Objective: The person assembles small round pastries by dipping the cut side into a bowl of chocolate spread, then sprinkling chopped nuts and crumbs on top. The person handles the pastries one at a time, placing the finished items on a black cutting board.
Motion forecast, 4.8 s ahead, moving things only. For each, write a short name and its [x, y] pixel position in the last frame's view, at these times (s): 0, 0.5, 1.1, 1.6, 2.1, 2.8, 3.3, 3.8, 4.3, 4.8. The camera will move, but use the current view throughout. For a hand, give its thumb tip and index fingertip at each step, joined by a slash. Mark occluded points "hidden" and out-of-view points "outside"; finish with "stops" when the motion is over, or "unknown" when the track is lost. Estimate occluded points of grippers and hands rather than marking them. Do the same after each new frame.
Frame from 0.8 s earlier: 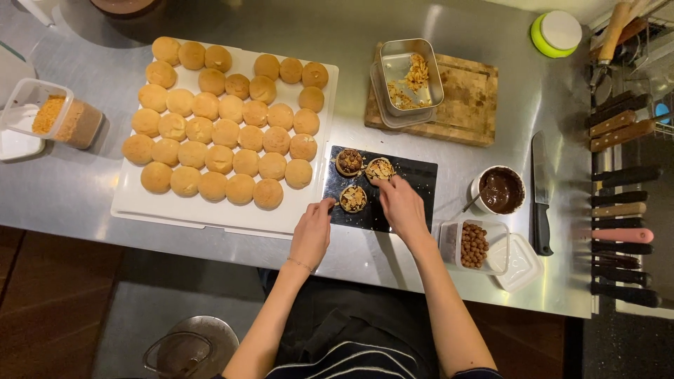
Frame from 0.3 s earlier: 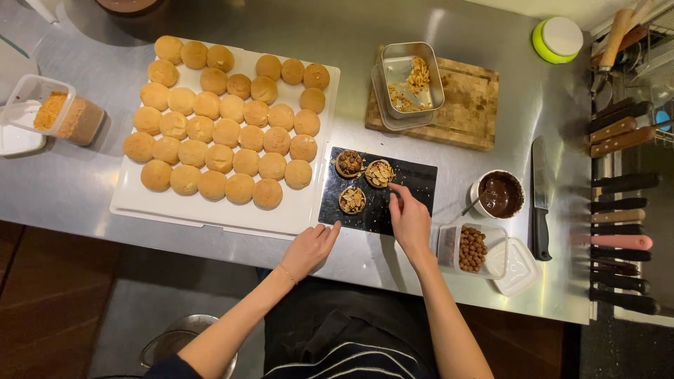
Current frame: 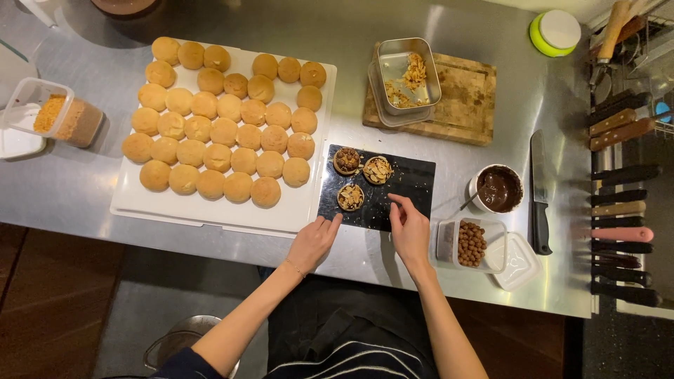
left hand: [328, 227]/[337, 219] [335, 198]/[338, 188] [318, 185]/[306, 169] [227, 178]/[203, 152] [132, 140]/[104, 112] [142, 123]/[123, 104] [142, 124]/[125, 107] [142, 126]/[125, 106] [147, 130]/[123, 100] [152, 133]/[126, 95]
right hand: [394, 208]/[389, 199] [397, 213]/[391, 203] [392, 211]/[386, 204] [382, 194]/[377, 176] [274, 191]/[269, 171] [276, 177]/[275, 159] [278, 184]/[278, 166] [281, 181]/[280, 164] stops

